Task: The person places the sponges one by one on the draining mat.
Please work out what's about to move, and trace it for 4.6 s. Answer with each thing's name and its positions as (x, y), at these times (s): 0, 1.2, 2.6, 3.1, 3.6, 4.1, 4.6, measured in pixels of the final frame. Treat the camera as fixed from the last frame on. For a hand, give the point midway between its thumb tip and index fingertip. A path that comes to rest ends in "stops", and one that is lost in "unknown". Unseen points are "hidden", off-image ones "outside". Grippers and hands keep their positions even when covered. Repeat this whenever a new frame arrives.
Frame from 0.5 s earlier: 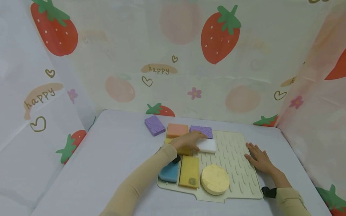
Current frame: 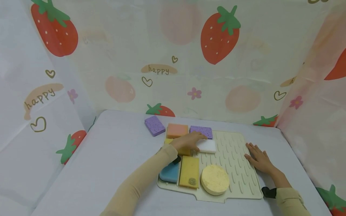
left hand: (200, 143) (197, 136) (161, 123) (154, 124) (153, 125) (153, 123) (151, 121)

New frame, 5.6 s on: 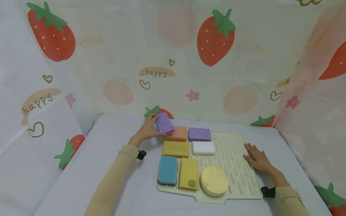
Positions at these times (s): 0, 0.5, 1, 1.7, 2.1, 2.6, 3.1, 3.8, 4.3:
purple rectangular sponge: (164, 124) (176, 122) (187, 128) (204, 136) (213, 141) (220, 148) (226, 151) (228, 156) (227, 157)
left hand: (161, 123) (171, 122) (182, 127) (198, 134) (206, 139) (212, 144) (218, 147) (220, 152) (219, 153)

